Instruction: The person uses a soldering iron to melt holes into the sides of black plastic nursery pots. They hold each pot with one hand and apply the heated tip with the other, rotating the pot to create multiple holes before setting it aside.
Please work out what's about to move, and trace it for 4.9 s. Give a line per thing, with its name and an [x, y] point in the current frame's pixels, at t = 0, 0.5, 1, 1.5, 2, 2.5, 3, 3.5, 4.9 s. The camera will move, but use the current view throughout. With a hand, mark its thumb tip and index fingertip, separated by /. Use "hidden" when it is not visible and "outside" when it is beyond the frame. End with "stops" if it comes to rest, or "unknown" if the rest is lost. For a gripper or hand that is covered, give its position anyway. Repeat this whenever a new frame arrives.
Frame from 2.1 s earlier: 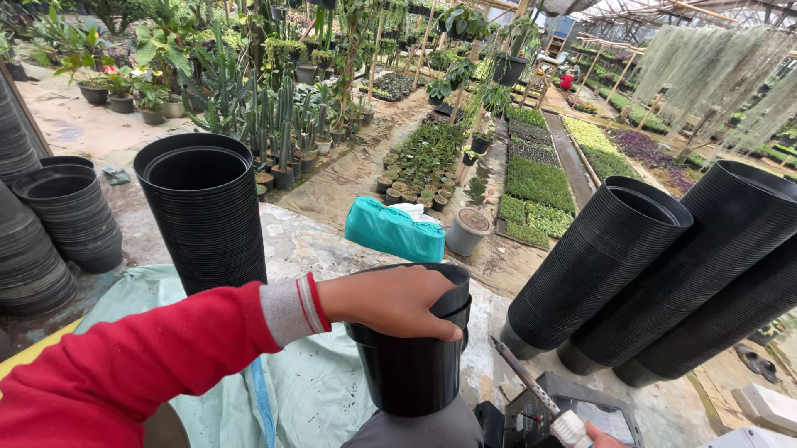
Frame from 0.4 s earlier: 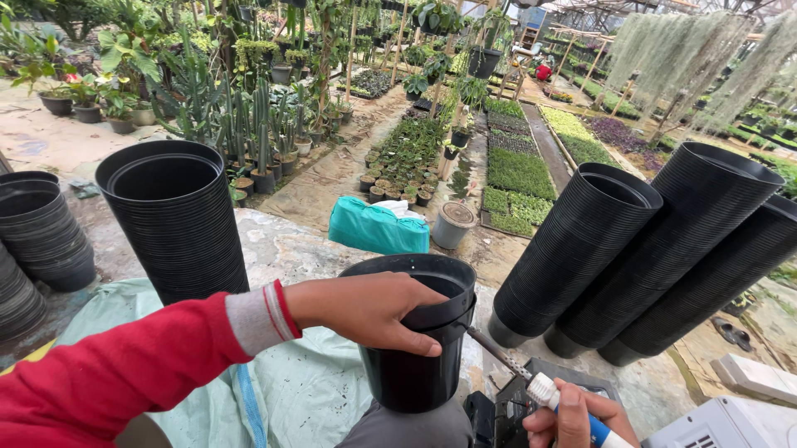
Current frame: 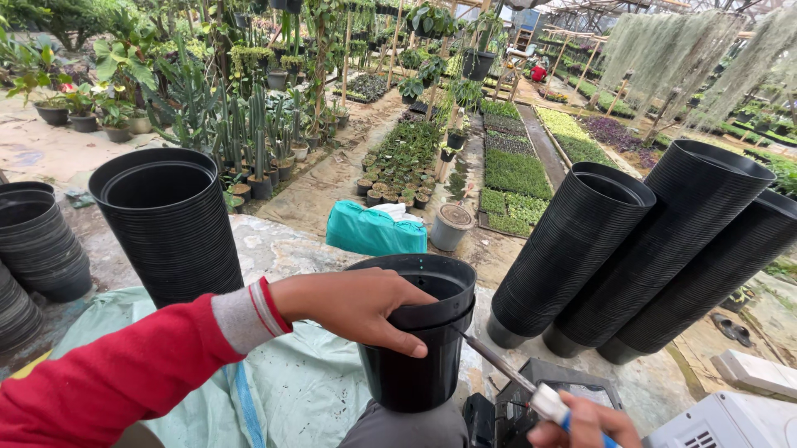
soldering iron with blue and white handle: [545, 401] [591, 421] [577, 418] [566, 417] [586, 413] [591, 406] [589, 405] [604, 413] hidden
black plastic pot with guide holes: [421, 284] [416, 283] [430, 283] [463, 288] [467, 289] [467, 288] [467, 288] [480, 291] [407, 237]
black plastic nursery pot: [412, 367] [406, 363] [420, 365] [465, 368] [472, 374] [470, 375] [469, 375] [486, 384] [447, 300]
left hand: [419, 354]/[439, 324] [440, 316]/[423, 319] [438, 328]/[422, 312] [457, 335]/[443, 324] [457, 343]/[445, 332] [453, 343]/[440, 331] [454, 344]/[441, 331] [463, 352]/[450, 337] [405, 269]/[384, 273]
right hand: [588, 399]/[579, 404] [636, 418]/[615, 418] [625, 423]/[605, 424] [610, 416]/[599, 424] [628, 409]/[612, 419] [633, 401]/[620, 411] [632, 398]/[617, 409] [656, 408]/[638, 418] unknown

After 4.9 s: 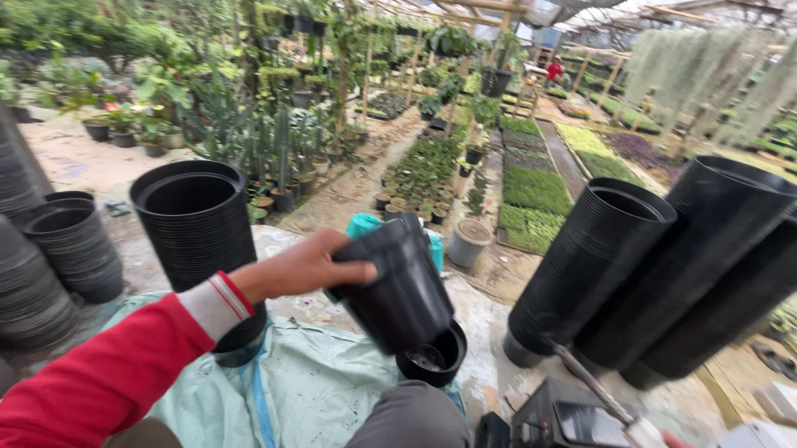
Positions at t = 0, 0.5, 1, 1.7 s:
soldering iron with blue and white handle: hidden hidden [659, 421] outside
black plastic pot with guide holes: [380, 246] [186, 133] [371, 194] [483, 327]
black plastic nursery pot: [398, 302] [254, 195] [254, 195] hidden
left hand: [374, 275]/[359, 279] [232, 185]/[219, 175] [402, 251]/[376, 245] [504, 380]/[498, 358]

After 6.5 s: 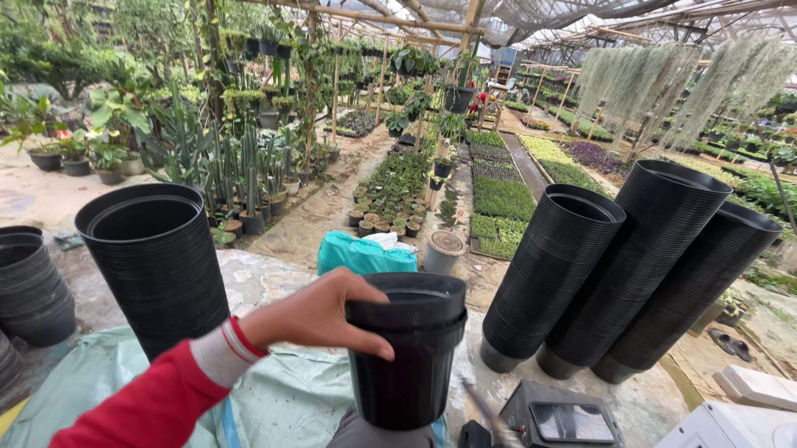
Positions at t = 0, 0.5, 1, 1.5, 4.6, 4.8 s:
soldering iron with blue and white handle: hidden hidden hidden hidden [555, 439] [525, 430]
black plastic pot with guide holes: [411, 300] [409, 290] [431, 300] [429, 298] stops
left hand: [385, 357]/[383, 330] [389, 331]/[395, 304] [399, 333]/[388, 311] [417, 342]/[403, 308] [409, 328]/[400, 311] [419, 339]/[416, 320]

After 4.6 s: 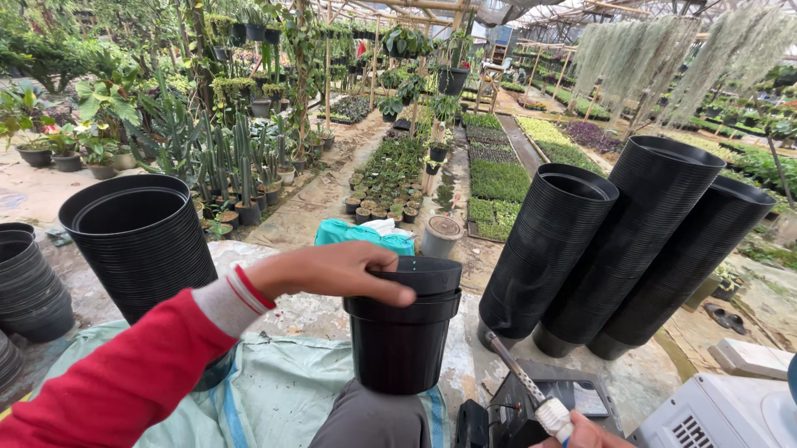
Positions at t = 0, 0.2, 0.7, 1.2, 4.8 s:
soldering iron with blue and white handle: [550, 414] [520, 406] [498, 393] [504, 393] outside
black plastic pot with guide holes: [417, 275] [415, 274] [416, 276] [418, 276] [411, 304]
black plastic nursery pot: [400, 346] [396, 346] [397, 350] [395, 350] [117, 198]
left hand: [399, 309]/[391, 294] [409, 320]/[406, 301] [409, 321]/[405, 300] [417, 326]/[410, 295] [423, 351]/[409, 346]
right hand: [577, 407]/[570, 406] [554, 406]/[550, 403] [526, 394]/[529, 401] [530, 390]/[530, 397] [664, 438]/outside

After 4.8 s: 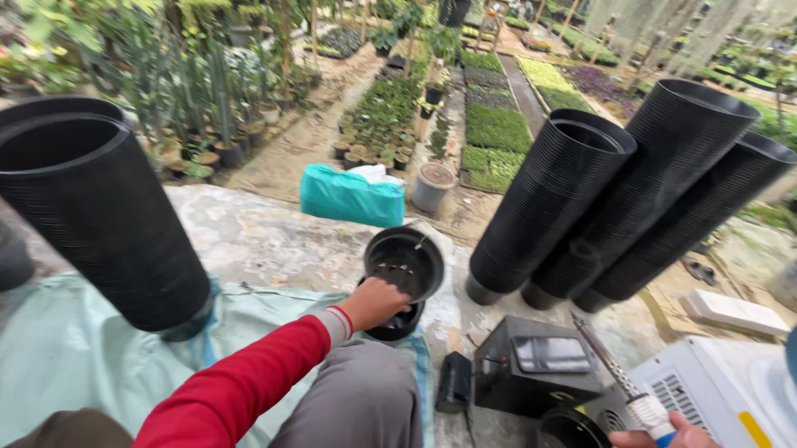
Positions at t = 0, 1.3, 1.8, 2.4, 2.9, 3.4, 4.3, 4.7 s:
soldering iron with blue and white handle: [645, 411] [630, 421] [557, 411] [502, 404] [478, 387] [473, 384] [466, 374] [490, 377]
black plastic pot with guide holes: [405, 261] [350, 195] [369, 220] [390, 242] [373, 239] [374, 239] [378, 238] [383, 235]
black plastic nursery pot: [396, 322] [378, 233] [373, 304] [375, 332] [369, 338] [368, 340] [374, 335] [373, 320]
left hand: [416, 310]/[401, 305] [367, 240]/[355, 237] [335, 252]/[343, 227] [363, 320]/[375, 271] [363, 327]/[368, 276] [364, 330]/[368, 278] [358, 326]/[365, 277] [358, 260]/[380, 251]
right hand: [660, 402]/[661, 419] [674, 424]/[656, 441] unknown

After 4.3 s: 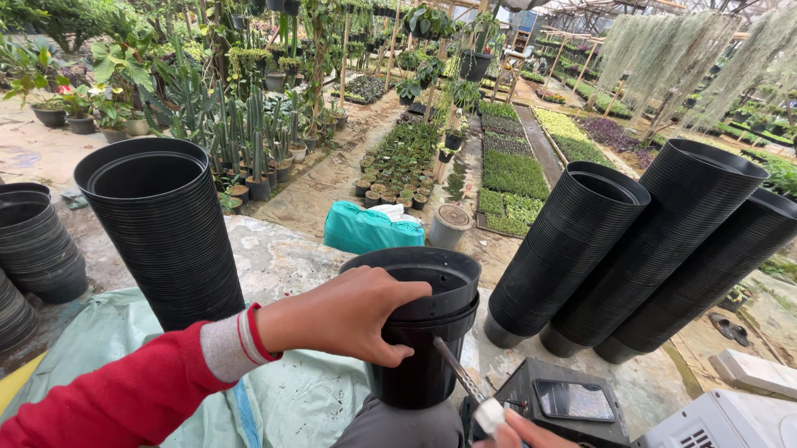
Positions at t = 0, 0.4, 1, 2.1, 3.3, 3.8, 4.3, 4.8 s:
soldering iron with blue and white handle: [488, 413] [512, 417] [551, 424] [494, 403] [502, 393] [547, 417] [594, 441] [564, 442]
black plastic pot with guide holes: [423, 276] [424, 274] [423, 270] [437, 272] [431, 272] [442, 267] [466, 287] [449, 285]
black plastic nursery pot: [417, 362] [414, 349] [406, 344] [418, 354] [415, 355] [422, 348] [441, 365] [428, 371]
left hand: [404, 353]/[411, 310] [404, 295]/[420, 288] [412, 315]/[414, 298] [420, 343]/[443, 282] [414, 343]/[450, 285] [464, 299]/[425, 308] [434, 346]/[437, 322] [435, 356]/[425, 325]

